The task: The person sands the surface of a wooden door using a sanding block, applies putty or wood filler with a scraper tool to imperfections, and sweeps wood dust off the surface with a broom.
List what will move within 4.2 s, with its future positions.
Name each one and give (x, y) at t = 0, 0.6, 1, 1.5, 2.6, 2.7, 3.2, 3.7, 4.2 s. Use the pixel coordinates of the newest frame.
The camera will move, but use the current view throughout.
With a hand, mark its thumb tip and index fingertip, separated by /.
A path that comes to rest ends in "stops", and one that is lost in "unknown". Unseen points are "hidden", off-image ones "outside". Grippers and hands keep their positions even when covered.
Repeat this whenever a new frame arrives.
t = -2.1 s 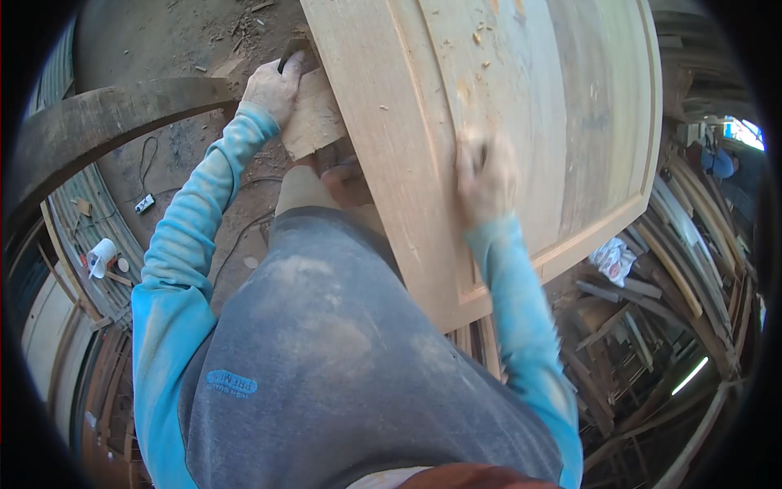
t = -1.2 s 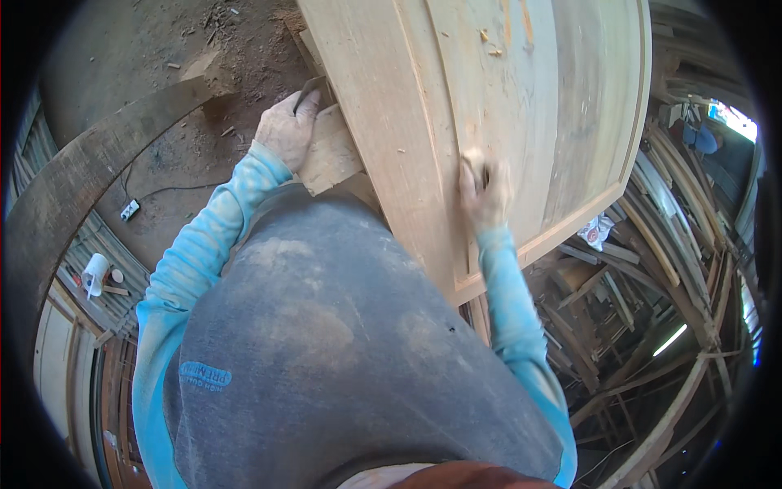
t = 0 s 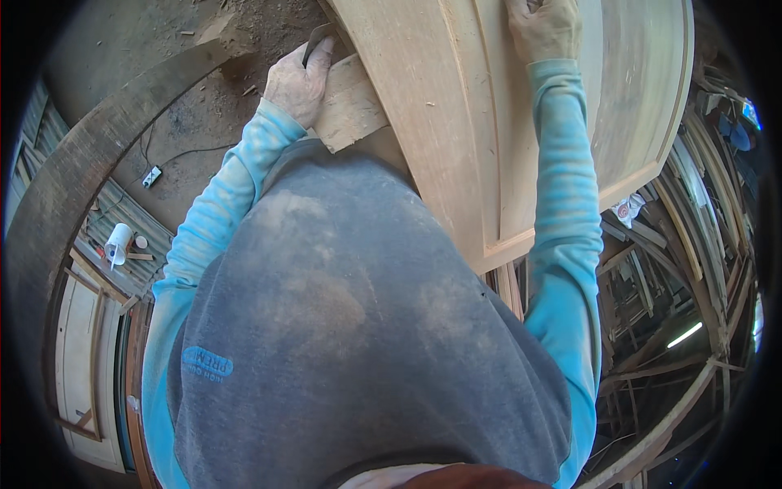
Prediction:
sanding block wrapped in sandpaper: (522, 32) (511, 87) (515, 107) (519, 131) (505, 206) (506, 209) (531, 190) outside outside
wooden-handled putty scraper: (315, 40) (301, 43) (295, 13) (271, 2) (249, 19) (253, 20) (271, 26) (303, 50) (325, 61)
left hand: (329, 44)/(325, 52) (315, 46)/(314, 53) (309, 29)/(298, 25) (279, 27)/(281, 8) (264, 20)/(263, 26) (270, 17)/(265, 25) (289, 27)/(280, 34) (319, 50)/(317, 54) (332, 59)/(334, 60)
right hand: outside/(529, 2) (496, 88)/(513, 93) outside (503, 148)/(517, 152) (499, 209)/(510, 203) (500, 211)/(511, 207) (524, 187)/(535, 188) outside outside

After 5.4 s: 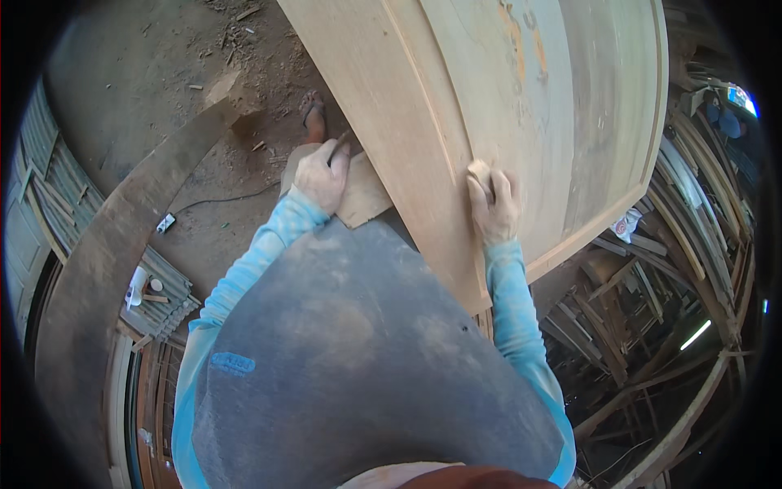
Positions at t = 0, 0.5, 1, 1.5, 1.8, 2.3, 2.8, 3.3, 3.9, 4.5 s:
sanding block wrapped in sandpaper: (480, 175) (481, 195) (460, 117) (467, 164) (469, 188) (480, 239) outside outside (519, 156) (505, 4)
wooden-handled putty scraper: (338, 147) (321, 129) (339, 147) (342, 144) (323, 130) (314, 116) (337, 144) (341, 147) outside hidden
left hand: (346, 152)/(347, 146) (330, 137)/(327, 136) (346, 150)/(343, 150) (347, 149)/(343, 153) (338, 138)/(333, 136) (330, 126)/(321, 131) (345, 147)/(342, 148) (348, 152)/(351, 146) outside unknown
right hand: (468, 182)/(488, 173) (463, 186)/(481, 184) (449, 124)/(469, 125) outside (462, 180)/(476, 180) (469, 226)/(477, 225) outside outside (496, 144)/(510, 146) (483, 2)/(494, 17)

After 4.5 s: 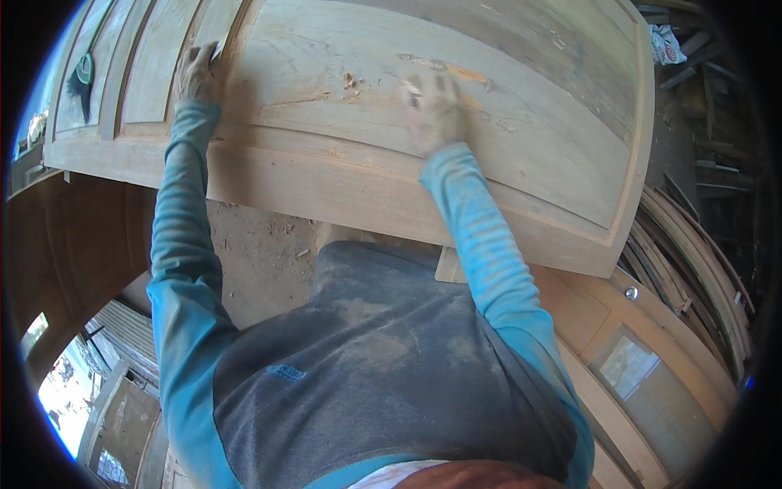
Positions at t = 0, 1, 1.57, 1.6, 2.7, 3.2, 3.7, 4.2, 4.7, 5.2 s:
sanding block wrapped in sandpaper: (414, 92) (343, 99) (521, 160) stops
wooden-handled putty scraper: (214, 53) (205, 49) (326, 44) (354, 59) (513, 120) (526, 110) (522, 93) (529, 95) (490, 83) (501, 87)
left hand: (216, 53)/(218, 40) (205, 56)/(202, 45) (310, 69)/(325, 31) (350, 86)/(372, 44) (257, 17)/(246, 4) (256, 18)/(246, 6) (260, 17)/(250, 5) (263, 19)/(254, 8) (262, 21)/(255, 11) (271, 21)/(260, 9)
right hand: (406, 89)/(423, 84) (338, 97)/(351, 84) (388, 130)/(424, 104) (367, 132)/(403, 99) (520, 108)/(515, 93) (505, 94)/(513, 97) (496, 85)/(503, 93) (499, 81)/(502, 97) (472, 80)/(478, 96) (473, 79)/(475, 97)

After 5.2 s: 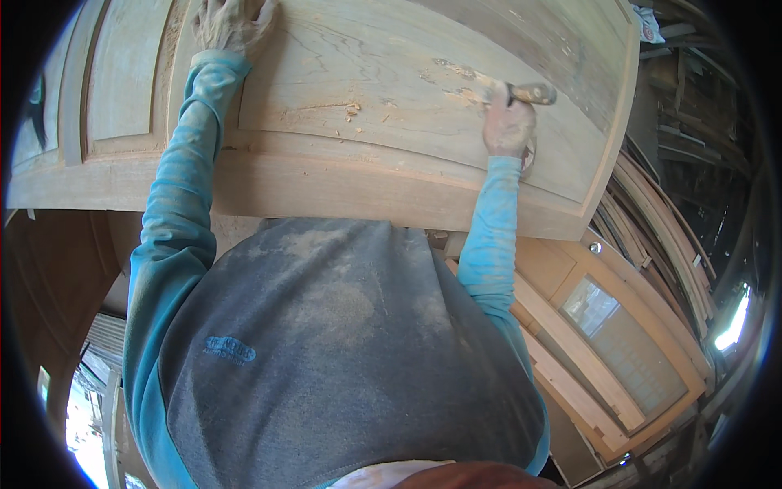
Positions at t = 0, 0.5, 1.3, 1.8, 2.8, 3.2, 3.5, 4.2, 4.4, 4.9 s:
sanding block wrapped in sandpaper: (529, 158) (529, 158) (529, 158) (529, 158) (529, 158) (529, 158) (529, 158) (524, 143) (519, 138) (476, 93)
wooden-handled putty scraper: (520, 92) (532, 128) (526, 118) (485, 112) (522, 116) (506, 111) (431, 77) (168, 40) (141, 35) (138, 39)
left hand: outside (248, 2)/outside (253, 0)/outside (254, 1)/outside outside outside (252, 1)/outside (168, 41)/(168, 22) (151, 30)/(141, 25) (149, 33)/(131, 29)
right hand: (497, 82)/(492, 94) (510, 117)/(509, 124) (500, 106)/(493, 114) (475, 107)/(472, 113) (496, 104)/(492, 112) (493, 104)/(491, 115) (400, 79)/(400, 96) (523, 143)/(541, 140) (514, 137)/(524, 129) (465, 92)/(483, 82)

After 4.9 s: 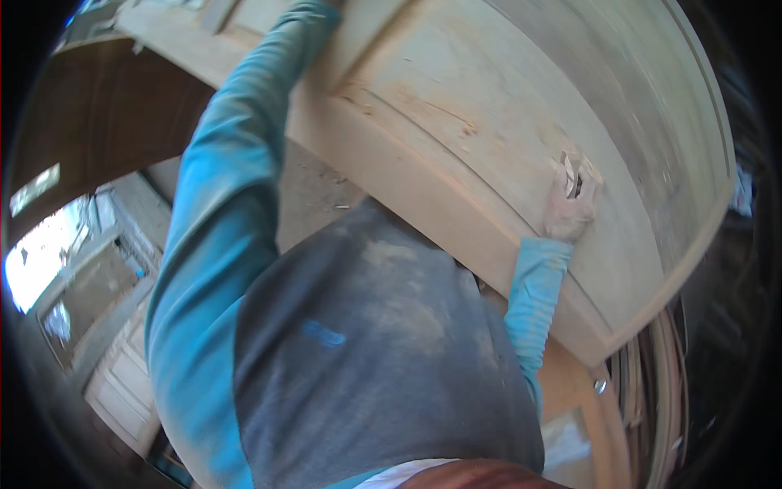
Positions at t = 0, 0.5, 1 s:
sanding block wrapped in sandpaper: (573, 177) (582, 196) (609, 209)
right hand: (565, 172)/(583, 171) (574, 184)/(586, 183) (606, 215)/(617, 203)

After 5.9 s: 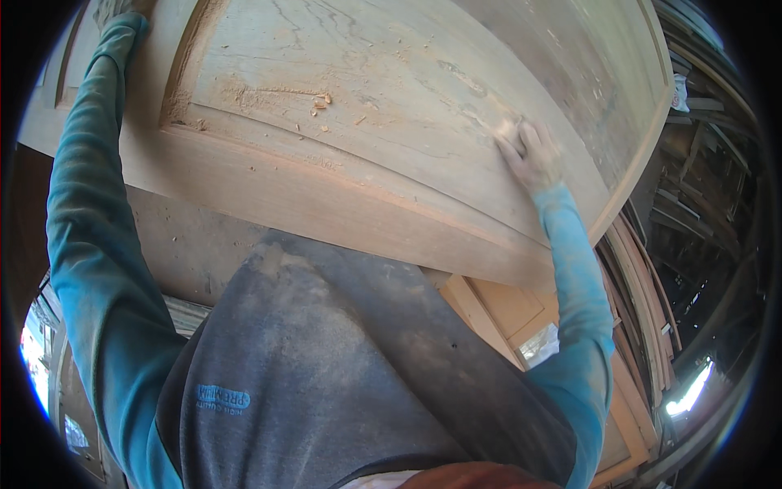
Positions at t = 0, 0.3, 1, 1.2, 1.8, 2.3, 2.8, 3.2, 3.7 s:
sanding block wrapped in sandpaper: (511, 133) (496, 110) (443, 62) (538, 136) (534, 175) (443, 101) (399, 46) (435, 50) (480, 121)
right hand: (485, 129)/(505, 123) (478, 113)/(498, 103) (446, 81)/(470, 75) (516, 121)/(529, 117) (509, 149)/(514, 151) (447, 110)/(466, 113) (418, 57)/(436, 60) (431, 49)/(445, 54) (472, 104)/(485, 116)

